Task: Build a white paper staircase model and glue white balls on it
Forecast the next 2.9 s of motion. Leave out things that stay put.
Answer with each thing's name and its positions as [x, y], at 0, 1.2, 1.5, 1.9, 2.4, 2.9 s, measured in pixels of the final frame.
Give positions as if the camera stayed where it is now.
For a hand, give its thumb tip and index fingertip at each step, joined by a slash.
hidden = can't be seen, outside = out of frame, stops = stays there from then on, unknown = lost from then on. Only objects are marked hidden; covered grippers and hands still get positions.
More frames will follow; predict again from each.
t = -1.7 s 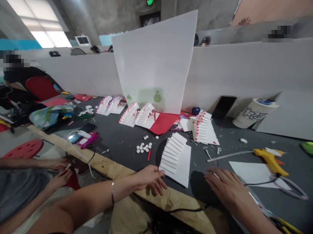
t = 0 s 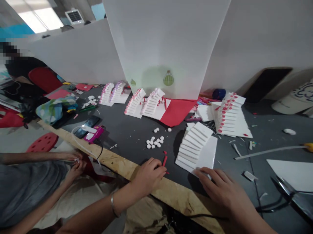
left hand: [162, 172]/[164, 172] [176, 159]/[179, 156] [178, 157]/[180, 155] [179, 156]/[180, 155] [179, 156]/[181, 156] [177, 155]/[181, 155]
right hand: [207, 180]/[195, 173] [204, 180]/[194, 171] [203, 180]/[194, 171] [205, 178]/[194, 170] [213, 182]/[203, 174] [223, 184]/[217, 174]

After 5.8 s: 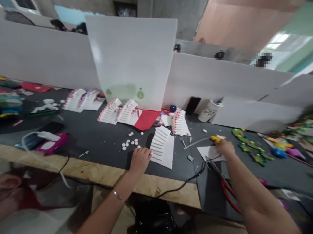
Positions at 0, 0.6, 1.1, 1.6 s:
yellow hot glue gun: [217, 140] [223, 141] [216, 151] [190, 167]
left hand: [150, 154]/[152, 154] [151, 154]/[153, 153] [151, 153]/[153, 152] [158, 151]/[157, 147]
right hand: [212, 137]/[214, 136] [215, 141]/[214, 147] [207, 153]/[202, 156] [180, 173]/[181, 176]

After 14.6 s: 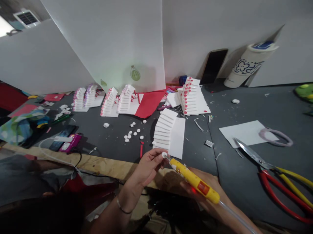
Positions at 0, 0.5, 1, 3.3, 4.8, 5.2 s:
yellow hot glue gun: [195, 181] [196, 180] [197, 180] [206, 173] hidden hidden
small white ball: [164, 155] [166, 154] [166, 154] [154, 140] stops
left hand: [165, 156]/[166, 154] [168, 157]/[168, 154] [168, 157]/[167, 153] [153, 141]/[157, 140] stops
right hand: [181, 180]/[191, 189] [182, 178]/[191, 188] [183, 179]/[193, 188] [193, 174]/[196, 182] unknown

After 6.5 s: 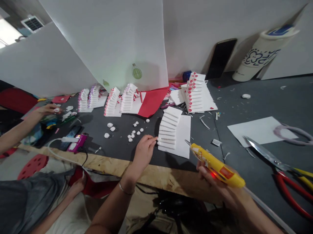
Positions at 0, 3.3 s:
small white ball: [158, 140] [157, 147]
left hand: [153, 142]/[158, 138] [117, 129]/[116, 127]

